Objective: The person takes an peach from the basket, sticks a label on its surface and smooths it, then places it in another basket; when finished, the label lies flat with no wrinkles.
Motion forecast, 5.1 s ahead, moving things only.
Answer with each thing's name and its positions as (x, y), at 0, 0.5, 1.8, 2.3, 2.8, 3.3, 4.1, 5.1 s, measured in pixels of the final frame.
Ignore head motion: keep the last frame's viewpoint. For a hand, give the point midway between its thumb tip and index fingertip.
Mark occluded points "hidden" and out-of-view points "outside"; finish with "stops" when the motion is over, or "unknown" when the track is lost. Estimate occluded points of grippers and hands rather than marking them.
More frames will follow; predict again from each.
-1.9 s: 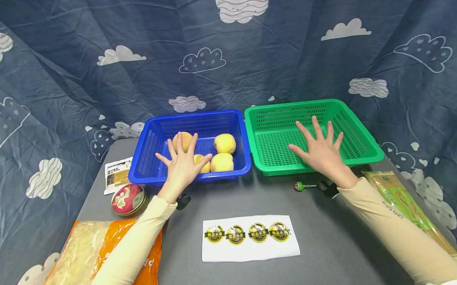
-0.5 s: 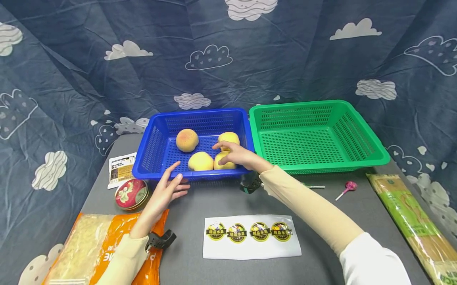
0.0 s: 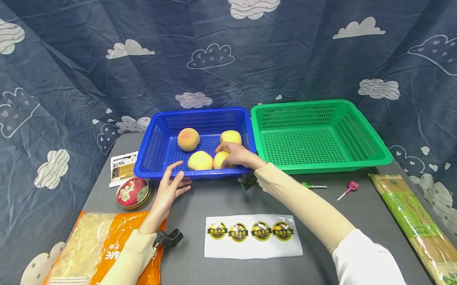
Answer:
yellow peach: (224, 161) (222, 152) (256, 198) stops
round black and yellow sticker: (283, 231) (283, 231) (283, 231) (283, 231) (283, 231) (283, 220) (257, 193) (260, 195)
left hand: (190, 166) (190, 167) (193, 167) (251, 224) (266, 250) (267, 251) (259, 196) (261, 192)
right hand: (226, 159) (224, 146) (261, 192) (279, 196) (286, 221) (288, 209) (266, 186) (265, 194)

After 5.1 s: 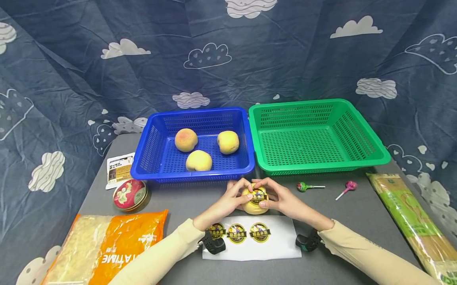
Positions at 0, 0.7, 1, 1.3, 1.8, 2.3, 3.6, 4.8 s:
yellow peach: (256, 199) (257, 201) (257, 202) (256, 200) (257, 200) (257, 200) (258, 199) (288, 149)
round black and yellow sticker: (258, 196) (259, 199) (259, 199) (258, 197) (259, 197) (259, 197) (260, 196) (289, 142)
left hand: (259, 193) (261, 194) (262, 194) (262, 193) (261, 192) (265, 196) (266, 194) (299, 144)
right hand: (263, 195) (265, 189) (265, 188) (267, 188) (263, 194) (268, 192) (279, 187) (337, 164)

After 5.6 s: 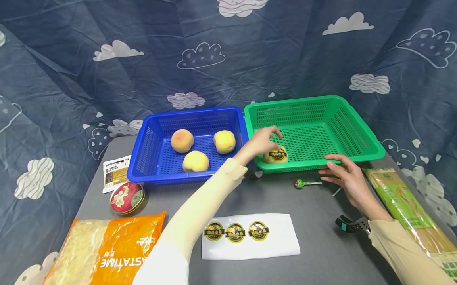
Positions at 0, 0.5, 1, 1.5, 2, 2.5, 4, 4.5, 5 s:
yellow peach: (196, 162) (196, 162) (196, 162) (196, 162) (194, 161) (200, 145) (249, 196) stops
left hand: (286, 142) (236, 141) (188, 168) (177, 167) (178, 167) (178, 167) (179, 168) (232, 214) (252, 253)
right hand: (333, 161) (323, 151) (248, 132) (200, 146) (197, 157) (205, 136) (257, 185) (267, 194) (267, 220)

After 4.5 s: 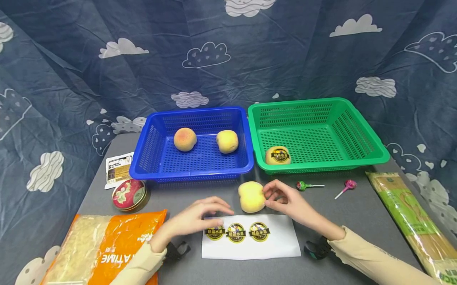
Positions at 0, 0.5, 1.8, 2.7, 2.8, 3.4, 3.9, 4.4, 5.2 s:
round black and yellow sticker: (259, 231) (259, 232) (253, 195) stops
left hand: (234, 215) (253, 254) (252, 198) (256, 192) (256, 191) (258, 189) (260, 193) (259, 191) (258, 188)
right hand: (270, 196) (269, 221) (264, 187) (262, 193) (263, 192) (264, 189) stops

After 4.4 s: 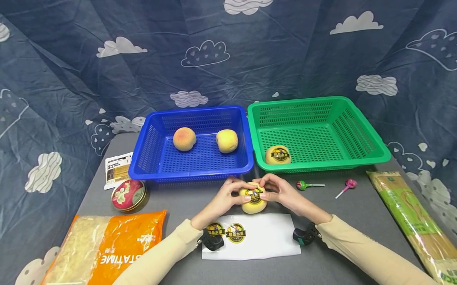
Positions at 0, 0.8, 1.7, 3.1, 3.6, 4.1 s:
yellow peach: (253, 198) (254, 199) (261, 203) (276, 133) (275, 135) (271, 136)
round black and yellow sticker: (255, 196) (254, 196) (259, 201) (279, 126) (279, 130) (271, 131)
left hand: (259, 191) (258, 188) (274, 200) (292, 128) (288, 130) (272, 98)
right hand: (266, 190) (267, 189) (317, 166) (333, 161) stops

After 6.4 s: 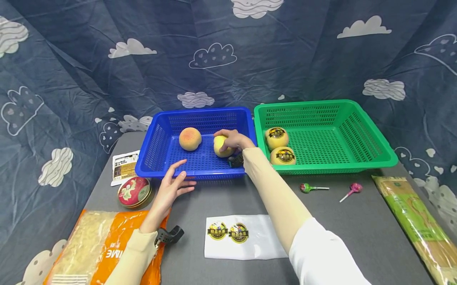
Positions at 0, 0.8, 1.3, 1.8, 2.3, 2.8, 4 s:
yellow peach: (224, 146) (235, 147) (254, 199) stops
round black and yellow sticker: (239, 233) (239, 233) (239, 233) (239, 233) (239, 233) (239, 234) (252, 193)
left hand: (192, 165) (193, 166) (194, 165) (194, 165) (233, 215) (242, 234) (254, 192)
right hand: (224, 143) (238, 143) (256, 193) (256, 194) (260, 199) (251, 229) (264, 189)

